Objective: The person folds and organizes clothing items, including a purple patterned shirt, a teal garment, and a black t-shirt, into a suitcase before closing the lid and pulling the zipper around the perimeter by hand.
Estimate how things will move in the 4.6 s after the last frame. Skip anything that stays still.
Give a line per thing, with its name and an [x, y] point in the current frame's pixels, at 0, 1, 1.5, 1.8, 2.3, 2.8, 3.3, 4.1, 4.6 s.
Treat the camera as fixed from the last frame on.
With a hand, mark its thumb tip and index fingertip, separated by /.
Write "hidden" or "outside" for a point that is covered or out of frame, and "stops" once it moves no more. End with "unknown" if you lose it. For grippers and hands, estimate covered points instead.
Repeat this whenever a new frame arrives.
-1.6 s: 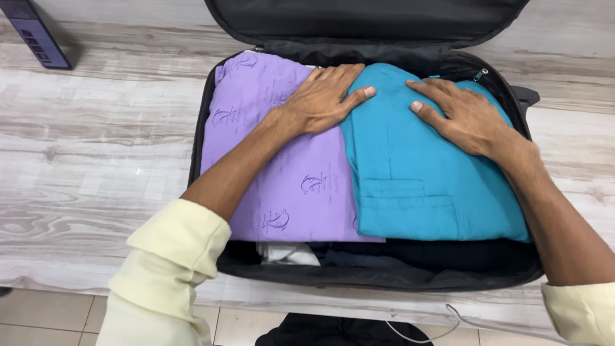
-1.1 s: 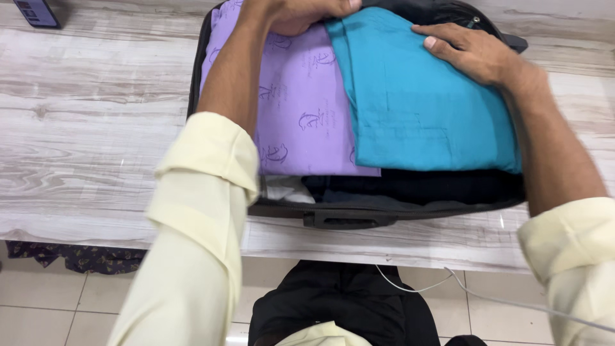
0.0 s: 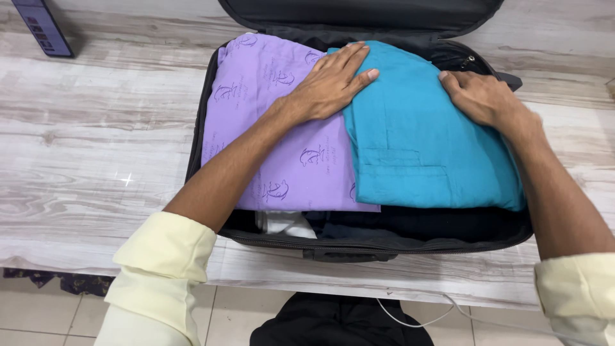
teal garment: [428, 135] [425, 127] [434, 113] [437, 118] [428, 125] [429, 129] [437, 127] [451, 126] [448, 120]
purple patterned garment: [274, 125] [274, 125] [274, 125] [274, 125] [274, 125] [293, 133] [291, 123] [289, 123] [295, 128]
left hand: [371, 75]/[362, 48] [349, 103]/[351, 93] [366, 229]/[392, 186] [368, 211]/[391, 186] [341, 183]/[392, 166] [348, 188]/[370, 149] [345, 178]/[357, 132] [349, 178]/[359, 132] [360, 234]/[380, 182]
right hand: [446, 75]/[451, 76] [383, 208]/[376, 152] [465, 141]/[460, 155] [462, 144]/[458, 163] [440, 149]/[440, 158] [435, 159]/[437, 158] [456, 148]/[451, 153] [483, 145]/[471, 134] [462, 148]/[462, 145]

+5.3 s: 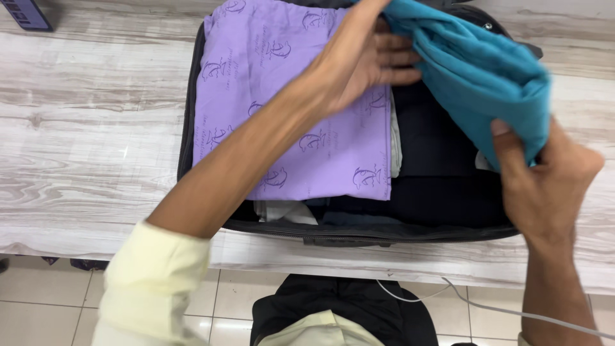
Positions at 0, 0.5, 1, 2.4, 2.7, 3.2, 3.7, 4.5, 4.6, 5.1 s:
teal garment: [480, 77] [455, 98] [309, 83] [306, 89] [306, 89] [306, 89] [306, 89] [306, 89] [306, 89] [296, 80]
black t-shirt with white lettering: [434, 135] [434, 135] [434, 135] [470, 91] [484, 86] [498, 99] outside outside stops
left hand: outside/[382, 20] [416, 2]/[411, 1] outside [471, 180]/[495, 122] [487, 135]/[520, 101] [519, 155]/[533, 126] [549, 244]/[585, 214] [396, 184]/[398, 117] [393, 184]/[396, 118] [348, 109]/[342, 95]
right hand: [495, 121]/[505, 114] [467, 172]/[455, 126] [338, 185]/[299, 155] [512, 156]/[523, 132] [555, 127]/[566, 100] [527, 70]/[516, 74] [613, 118]/outside [606, 118]/[587, 100] [553, 127]/[529, 115] [457, 79]/[452, 54]

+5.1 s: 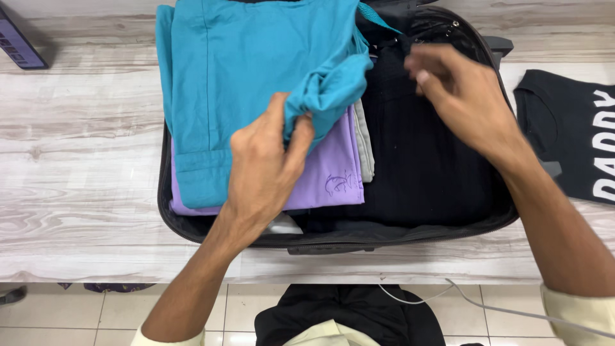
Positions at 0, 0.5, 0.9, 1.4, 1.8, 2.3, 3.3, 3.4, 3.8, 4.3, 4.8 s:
teal garment: [259, 91] [241, 72] [243, 76] [401, 81] [469, 89] [444, 104] [446, 123] [441, 123] [437, 134] [429, 132] [422, 130]
left hand: [306, 115]/[300, 102] [200, 69]/[215, 89] [260, 95]/[255, 75] [482, 145]/[482, 109] [373, 178]/[397, 132] [392, 195]/[399, 167] [426, 69]/[439, 50] [450, 48]/[464, 12] [435, 53]/[438, 46] [425, 49]/[410, 52] [402, 44]/[383, 46]
right hand: [420, 75]/[414, 51] outside outside [455, 31]/[452, 45] [500, 45]/[501, 58] [485, 58]/[488, 73] [493, 45]/[533, 10] [484, 47]/[509, 13] [477, 35]/[486, 18] [446, 65]/[457, 49] [435, 50]/[442, 60]

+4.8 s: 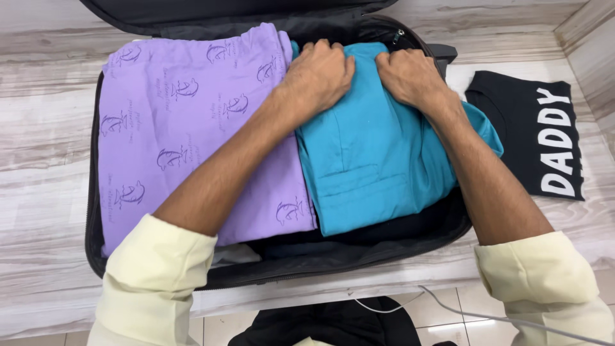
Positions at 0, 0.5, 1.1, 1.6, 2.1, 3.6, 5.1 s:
teal garment: [380, 144] [383, 147] [383, 154] [379, 146] [375, 145] [371, 148] [378, 216]
left hand: [349, 62]/[332, 63] [356, 60]/[340, 59] [440, 126]/[463, 119] [447, 124]/[456, 121] [453, 113]/[457, 118] [387, 101]/[386, 68] [303, 50]/[276, 9]
right hand: [384, 65]/[393, 74] [461, 146]/[494, 124] [483, 166]/[489, 158] [470, 162]/[481, 148] [471, 178]/[469, 159] [430, 175]/[449, 179] [477, 85]/[471, 84]

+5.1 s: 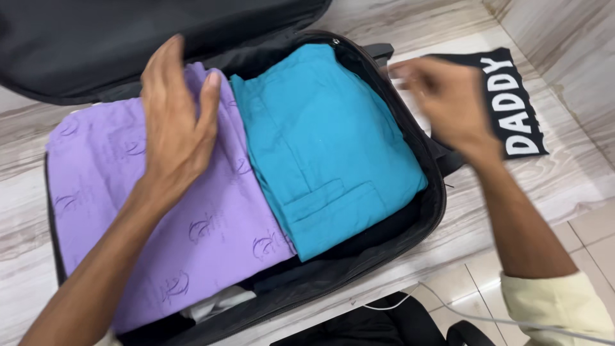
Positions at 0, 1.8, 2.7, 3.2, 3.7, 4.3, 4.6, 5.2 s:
black t-shirt with white lettering: [490, 104] hidden [294, 170] [293, 157] [291, 156] [283, 158] [283, 154] [299, 153]
left hand: [221, 83]/[183, 48] [106, 112]/[177, 105] [245, 203]/[182, 136] [211, 141]/[202, 98] [214, 146]/[205, 106] [214, 145]/[201, 106] [216, 147]/[204, 108] [239, 137]/[195, 88]

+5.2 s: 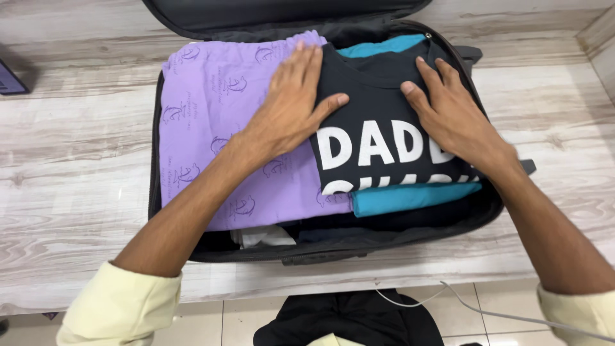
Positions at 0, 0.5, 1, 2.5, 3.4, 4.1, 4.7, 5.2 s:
brown suitcase with black lining: [322, 139] [322, 139] [322, 139] [322, 139] [325, 135] [330, 121] [326, 121] [335, 136]
left hand: [342, 94]/[315, 45] [339, 100]/[311, 52] [313, 83]/[313, 49] [232, 71]/[208, 33] [172, 45]/[167, 24] [195, 47]/[203, 44] [191, 43]/[195, 29] [191, 33]/[197, 30]
right hand: [409, 86]/[427, 61] [402, 62]/[409, 48] [308, 158]/[327, 87] [376, 84]/[387, 40] [431, 16]/[438, 4] outside outside [454, 11]/[445, 6]

